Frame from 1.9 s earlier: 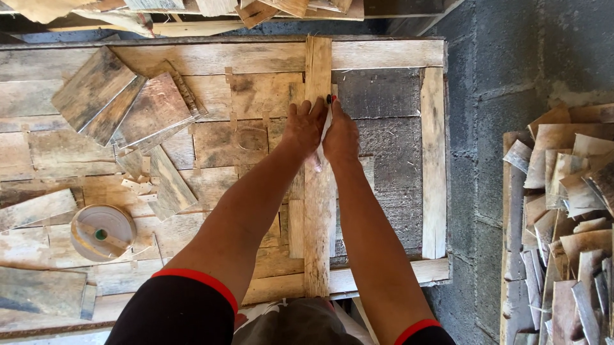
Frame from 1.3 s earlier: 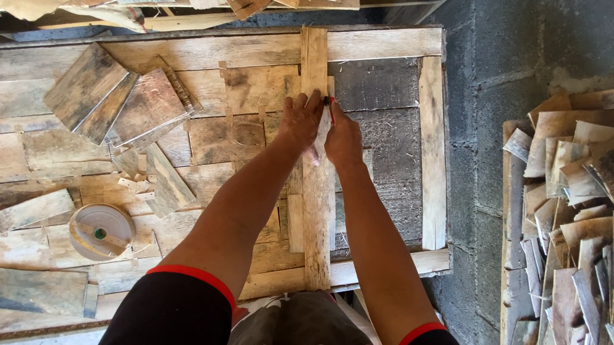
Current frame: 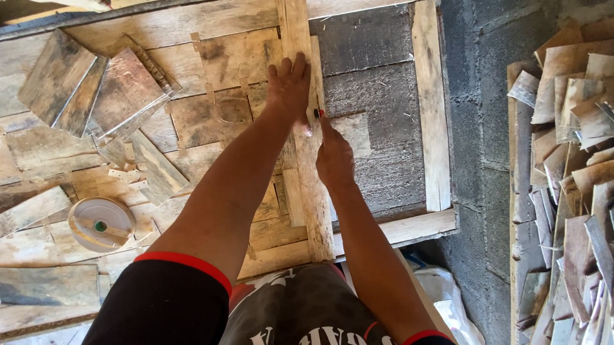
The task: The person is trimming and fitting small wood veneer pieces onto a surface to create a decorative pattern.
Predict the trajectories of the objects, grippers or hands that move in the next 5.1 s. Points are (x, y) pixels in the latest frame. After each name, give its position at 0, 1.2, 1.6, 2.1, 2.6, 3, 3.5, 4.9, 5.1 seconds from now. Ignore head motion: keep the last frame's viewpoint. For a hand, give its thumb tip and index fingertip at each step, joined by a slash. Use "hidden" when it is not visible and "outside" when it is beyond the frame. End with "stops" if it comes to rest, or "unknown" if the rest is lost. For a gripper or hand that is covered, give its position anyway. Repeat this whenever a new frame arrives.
red utility knife: (320, 118) (326, 154) (324, 155) (323, 159) (325, 188) (327, 197) (324, 194) (328, 228) (328, 232)
left hand: (302, 130)/(305, 61) (304, 130)/(306, 60) (305, 127)/(305, 121) (313, 172)/(311, 114) (312, 170)/(308, 114) (311, 167)/(309, 113) (315, 191)/(315, 135) stops
right hand: (323, 141)/(324, 115) (328, 175)/(330, 152) (328, 176)/(328, 151) (328, 183)/(327, 156) (326, 209)/(329, 186) (328, 217)/(331, 194) (328, 213)/(329, 191) (329, 252)/(333, 228) (330, 256)/(335, 231)

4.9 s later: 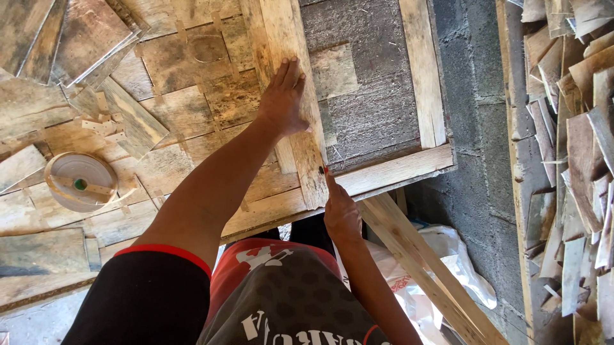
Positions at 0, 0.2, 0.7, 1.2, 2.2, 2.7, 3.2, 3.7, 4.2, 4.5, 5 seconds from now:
red utility knife: (326, 174) (326, 178) (329, 192) (336, 150) (339, 115) outside outside outside (301, 9) (304, 34) (311, 65)
left hand: (309, 129)/(301, 72) (310, 129)/(301, 71) (309, 129)/(302, 72) (310, 131)/(302, 72) (295, 58)/outside (296, 61)/outside (298, 62)/outside (298, 63)/outside stops
right hand: (329, 199)/(331, 173) (331, 202)/(333, 176) (333, 218)/(334, 191) (322, 173)/(325, 150) (312, 149)/(337, 113) (306, 22)/outside (302, 5)/outside (307, 15)/outside (308, 31)/(303, 4) (312, 56)/(308, 28) (317, 90)/(316, 62)

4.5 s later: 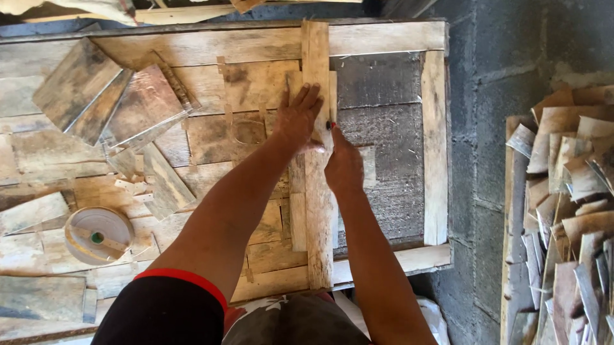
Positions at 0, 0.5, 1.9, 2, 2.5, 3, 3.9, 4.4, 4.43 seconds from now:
red utility knife: (332, 129) (333, 157) (331, 198) (331, 199) (330, 213) (332, 227) (337, 207) (332, 202) (332, 202)
left hand: (322, 152)/(322, 94) (322, 152)/(321, 96) (314, 180)/(318, 145) (318, 203)/(324, 146) (320, 203)/(323, 144) (320, 200)/(324, 146) (314, 183)/(322, 154) (314, 195)/(329, 168) (317, 197)/(329, 168)
right hand: (335, 149)/(336, 125) (334, 181)/(338, 155) (335, 225)/(335, 195) (335, 226)/(335, 195) (332, 239)/(334, 211) (333, 253)/(337, 224) (340, 224)/(343, 203) (334, 222)/(336, 200) (335, 225)/(336, 200)

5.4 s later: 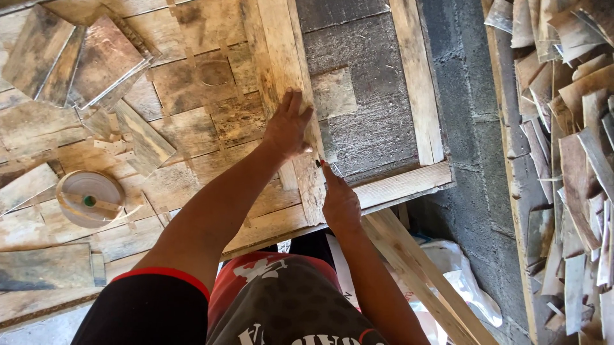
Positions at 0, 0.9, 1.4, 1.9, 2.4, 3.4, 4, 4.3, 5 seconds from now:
red utility knife: (322, 167) (328, 187) (336, 202) (319, 131) (316, 131) (327, 193) (372, 145) (377, 136) (371, 138)
long wooden straightedge plank: (293, 88) (293, 88) (293, 88) (293, 88) (293, 88) (293, 88) (291, 86) (281, 92) (280, 97)
thin veneer offcut strip: hidden hidden hidden hidden hidden hidden (311, 87) (311, 87) (309, 63)
left hand: (311, 151)/(311, 105) (312, 151)/(313, 103) (311, 152)/(313, 103) (312, 154)/(304, 93) (311, 151)/(307, 94) (309, 151)/(309, 100) (312, 150)/(316, 105) (313, 151)/(305, 113) (307, 156)/(298, 124)
right hand: (331, 192)/(328, 164) (337, 217)/(332, 187) (345, 224)/(340, 200) (325, 147)/(325, 126) (323, 159)/(321, 127) (333, 221)/(331, 191) (364, 172)/(366, 144) (363, 157)/(370, 136) (314, 136)/(322, 127)

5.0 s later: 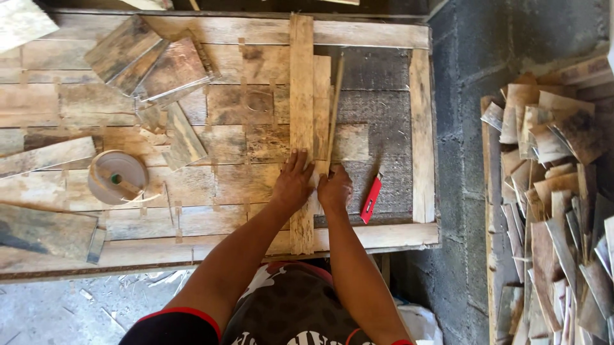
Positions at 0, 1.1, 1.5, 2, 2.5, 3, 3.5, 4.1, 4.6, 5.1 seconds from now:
thin veneer offcut strip: (334, 115) (490, 241) outside hidden hidden hidden hidden hidden hidden hidden
bunch of pale veneer pieces: (19, 21) (19, 21) (19, 21) (19, 21) (19, 21) (19, 21) (19, 21) (19, 21) (11, 3) outside
left hand: (313, 191)/(312, 162) (296, 206)/(295, 178) (283, 228)/(279, 199) (283, 228)/(280, 201) (271, 234)/(261, 209) (165, 200)/(134, 191) (2, 61)/outside outside outside outside
right hand: (322, 175)/(331, 170) (494, 284)/(485, 279) outside unknown

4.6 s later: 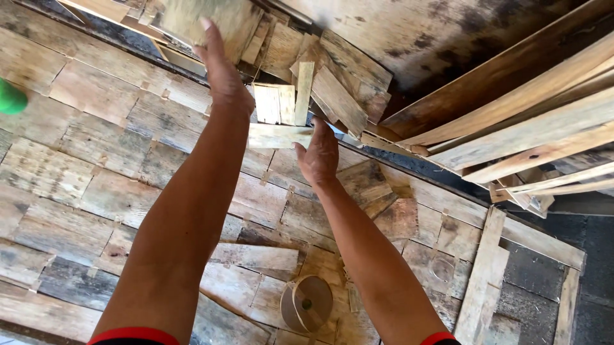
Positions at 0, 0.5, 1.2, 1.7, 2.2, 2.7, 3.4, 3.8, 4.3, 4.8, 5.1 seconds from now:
bunch of pale veneer pieces: (280, 111) (277, 114) (258, 116) (268, 124) (324, 32) (313, 37) (314, 38) (313, 36) (321, 50) stops
pale rectangular veneer piece: hidden hidden hidden hidden (289, 127) (289, 122) (244, 45) (261, 20) (313, 59) stops
left hand: (204, 24)/(193, 47) (207, 32)/(190, 47) (289, 118)/(236, 95) (264, 99)/(208, 102) (273, 107)/(242, 102) (288, 128)/(284, 124) (224, 33)/(225, 57) outside/(248, 14) outside/(207, 16) (249, 81)/(206, 82) (281, 169)/(252, 156)
right hand: (293, 144)/(314, 115) (288, 141)/(302, 115) (294, 138)/(285, 123) (310, 136)/(309, 132) (352, 55)/(354, 41) (339, 81)/(325, 36) (340, 75)/(344, 41) (329, 95)/(338, 43) (328, 115)/(351, 66) (350, 258)/(370, 237) (385, 335)/(409, 317)

